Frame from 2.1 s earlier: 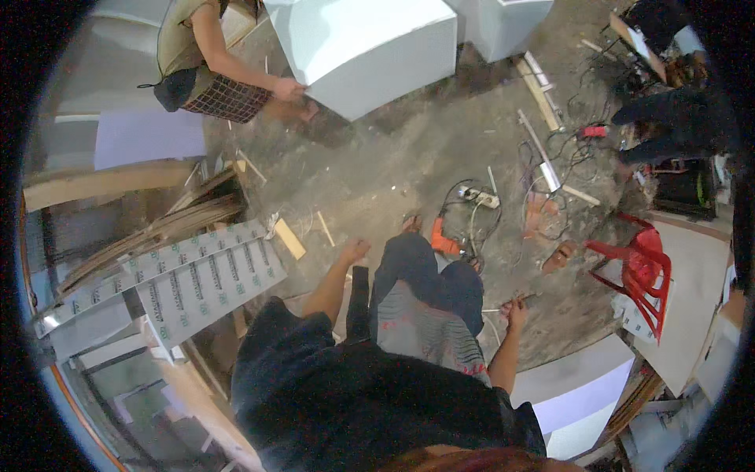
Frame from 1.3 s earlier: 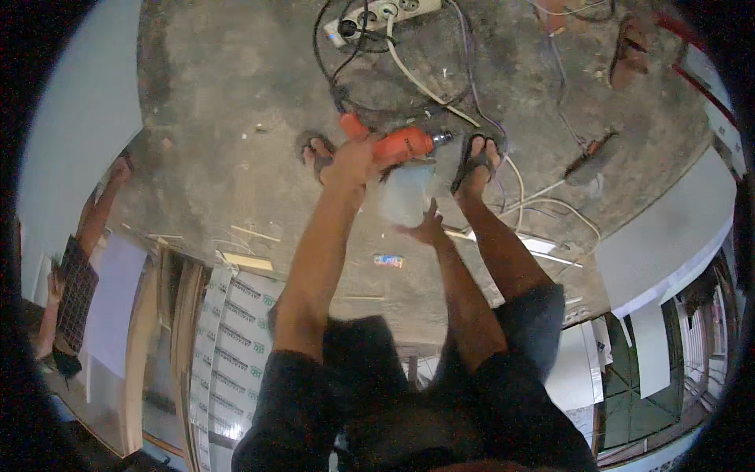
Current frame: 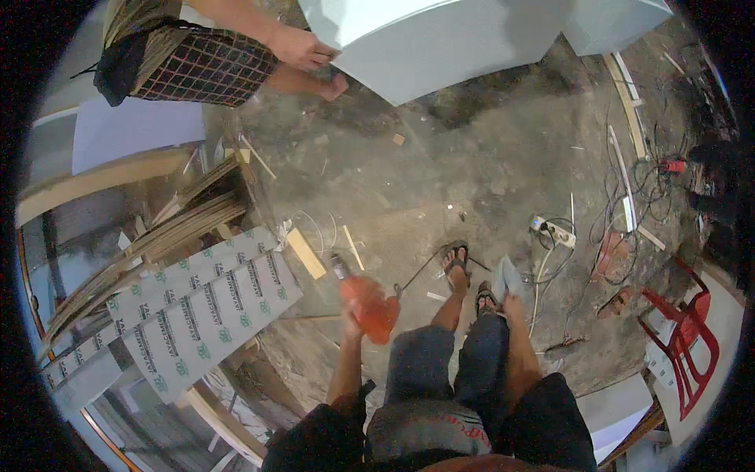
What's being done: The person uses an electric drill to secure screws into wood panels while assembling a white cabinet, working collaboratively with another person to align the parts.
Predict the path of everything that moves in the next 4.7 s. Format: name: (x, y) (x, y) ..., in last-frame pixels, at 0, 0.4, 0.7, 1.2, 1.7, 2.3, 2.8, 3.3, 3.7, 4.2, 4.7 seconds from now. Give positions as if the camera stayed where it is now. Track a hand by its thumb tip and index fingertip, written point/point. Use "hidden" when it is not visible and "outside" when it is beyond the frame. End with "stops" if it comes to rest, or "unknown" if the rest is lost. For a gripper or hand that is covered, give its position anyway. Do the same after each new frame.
orange electric drill: (366, 303) (365, 276) (396, 234) (439, 162) (475, 171) (461, 241) (457, 245) (449, 277) (458, 359) (395, 434) (283, 329)
small translucent plastic bag: (507, 278) (476, 190) (467, 145) (459, 117) (459, 117) (454, 140) (454, 136) stops
small metal screw: hidden hidden hidden hidden hidden hidden hidden (456, 102) (421, 185) (139, 407) (78, 252)
left hand: (354, 296)/(370, 280) (343, 266)/(359, 255) (379, 223)/(393, 218) (427, 144)/(433, 152) (436, 131)/(438, 136) (455, 144)/(452, 143) (442, 139)/(441, 137) (455, 97)/(461, 103) (398, 168)/(424, 172) (110, 377)/(129, 392) (70, 245)/(81, 246)
right hand: (505, 292)/(507, 301) (481, 206)/(481, 208) (473, 155)/(479, 150) (450, 185)/(450, 165) (452, 189)/(462, 187) (439, 248)/(443, 251) (431, 255)/(435, 257) (407, 303)/(427, 292) (395, 416)/(418, 393) (365, 445)/(379, 430) (290, 380)/(308, 355)

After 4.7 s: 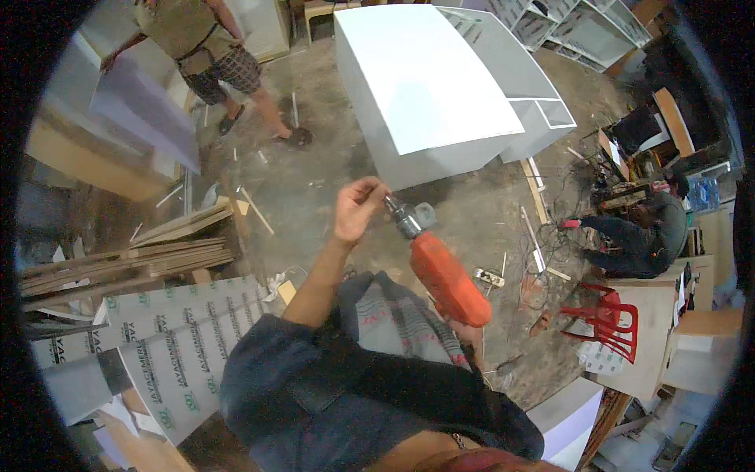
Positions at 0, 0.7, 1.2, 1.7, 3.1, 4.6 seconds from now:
orange electric drill: (448, 278) (438, 248) (475, 288) (454, 356) (450, 388) (344, 186)
left hand: (385, 188)/(388, 195) (365, 172)/(370, 174) (413, 228)/(416, 234) (404, 296)/(405, 297) (402, 346)/(411, 351) (317, 185)/(316, 182)
right hand: (442, 317)/(450, 298) (453, 286)/(458, 254) (487, 318)/(487, 295) (460, 382)/(466, 361) (466, 415)/(468, 396) (369, 186)/(363, 171)

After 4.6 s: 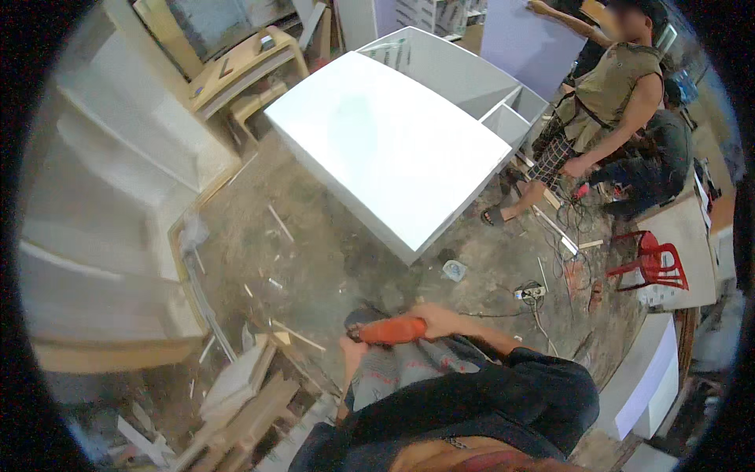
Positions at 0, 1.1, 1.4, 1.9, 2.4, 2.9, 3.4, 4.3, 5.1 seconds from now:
orange electric drill: (390, 330) (362, 229) (377, 237) (379, 239) (378, 240) (377, 242) (380, 243) (376, 244) (320, 192)
left hand: (360, 331)/(358, 327) (341, 207)/(349, 209) (349, 211)/(359, 213) (358, 212)/(364, 214) (354, 214)/(363, 215) (354, 215)/(362, 216) (359, 218)/(366, 218) (350, 218)/(355, 218) (308, 170)/(311, 172)
right hand: (420, 334)/(405, 320) (371, 247)/(377, 228) (378, 258)/(387, 240) (387, 254)/(396, 236) (385, 258)/(393, 242) (383, 257)/(392, 239) (385, 258)/(393, 243) (382, 255)/(390, 243) (322, 199)/(330, 187)

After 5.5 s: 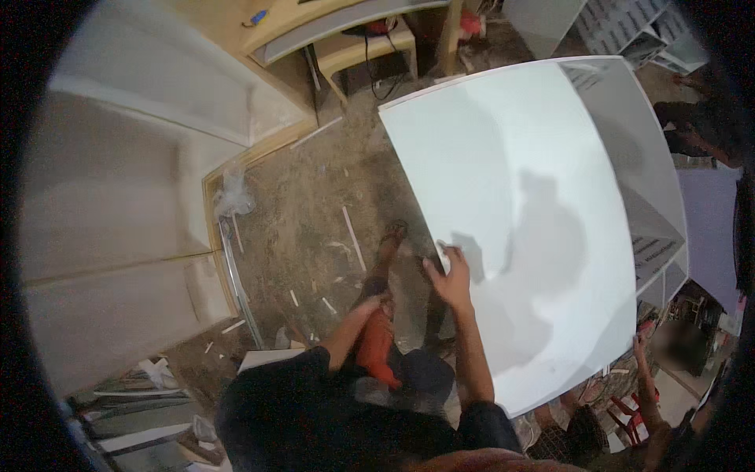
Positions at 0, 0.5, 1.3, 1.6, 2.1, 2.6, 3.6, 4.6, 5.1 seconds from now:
orange electric drill: (375, 343) (346, 306) (346, 300) (345, 297) (342, 297) (401, 370) (450, 395) (450, 384) (455, 384)
large white cabinet panel: (525, 224) (515, 200) (526, 202) (528, 207) (532, 234) stops
left hand: (385, 290)/(387, 299) (367, 270)/(361, 275) (356, 259)/(353, 265) (349, 255)/(347, 261) (364, 256)/(360, 264) (436, 327)/(433, 338) (475, 348)/(473, 356) (455, 337)/(456, 345) (460, 338)/(462, 345)
right hand: (428, 262)/(442, 243) (388, 142)/(389, 115) (379, 125)/(384, 108) (375, 123)/(380, 107) (394, 208)/(415, 194) (417, 405)/(426, 396) (441, 441)/(449, 421) (446, 427)/(452, 411) (449, 428)/(454, 409)

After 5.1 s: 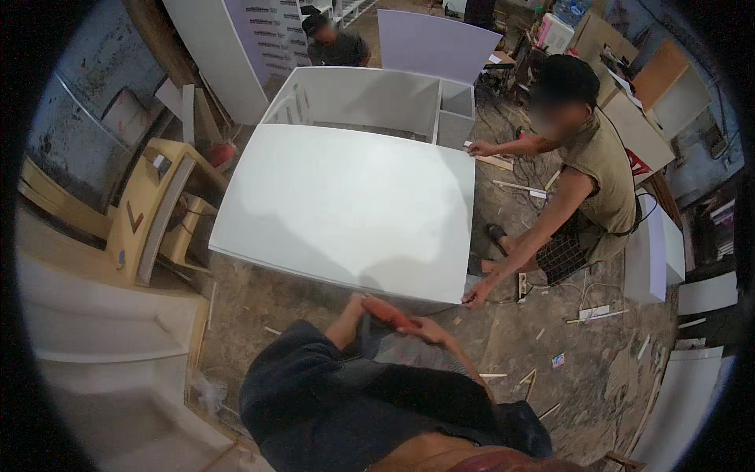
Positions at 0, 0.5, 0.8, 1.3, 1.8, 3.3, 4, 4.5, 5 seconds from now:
orange electric drill: (387, 313) (388, 317) (383, 318) (399, 319) (447, 327) (367, 344) (449, 350) (452, 325) (451, 322)
large white cabinet panel: (352, 206) (352, 206) (352, 206) (352, 206) (352, 206) (379, 219) (401, 227) stops
left hand: (363, 292)/(369, 294) (364, 295)/(371, 297) (360, 297)/(367, 299) (371, 293)/(375, 298) (437, 296)/(442, 301) (383, 320)/(382, 321) (455, 307)/(456, 313) (460, 294)/(462, 301) (458, 296)/(460, 301)
right hand: (402, 331)/(405, 324) (404, 334)/(405, 326) (397, 335)/(402, 327) (415, 340)/(419, 331) (458, 349)/(457, 334) (442, 290)/(457, 296) (437, 377)/(455, 361) (438, 342)/(456, 341) (438, 333)/(454, 337)

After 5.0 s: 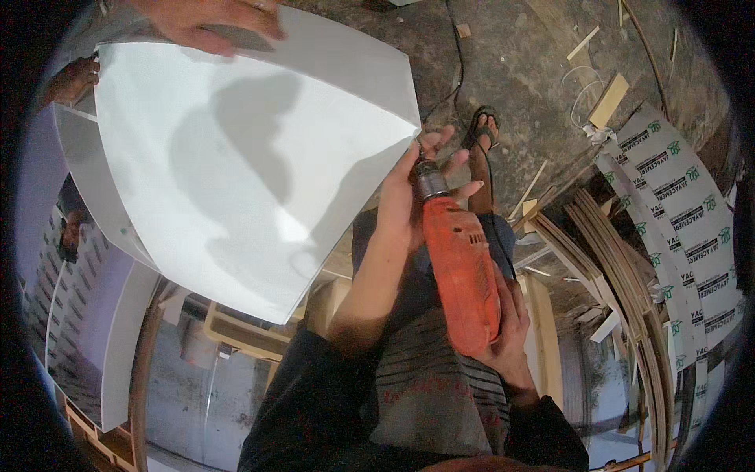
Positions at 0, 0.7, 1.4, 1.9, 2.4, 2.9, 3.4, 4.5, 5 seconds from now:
orange electric drill: (460, 271) (458, 269) (441, 272) (448, 272) (450, 269) (452, 269) (447, 260) (637, 130) outside
left hand: (414, 142)/(432, 143) (410, 140)/(430, 144) (402, 140)/(422, 143) (422, 163)/(447, 153) (430, 158)/(450, 154) (433, 157)/(449, 154) (428, 151)/(436, 152) (457, 42)/(487, 57) outside
right hand: (453, 337)/(497, 265) (458, 334)/(497, 264) (438, 343)/(484, 271) (440, 347)/(489, 269) (447, 331)/(495, 269) (439, 338)/(496, 267) (439, 333)/(494, 251) (661, 196)/(664, 146) (654, 20)/(655, 22)

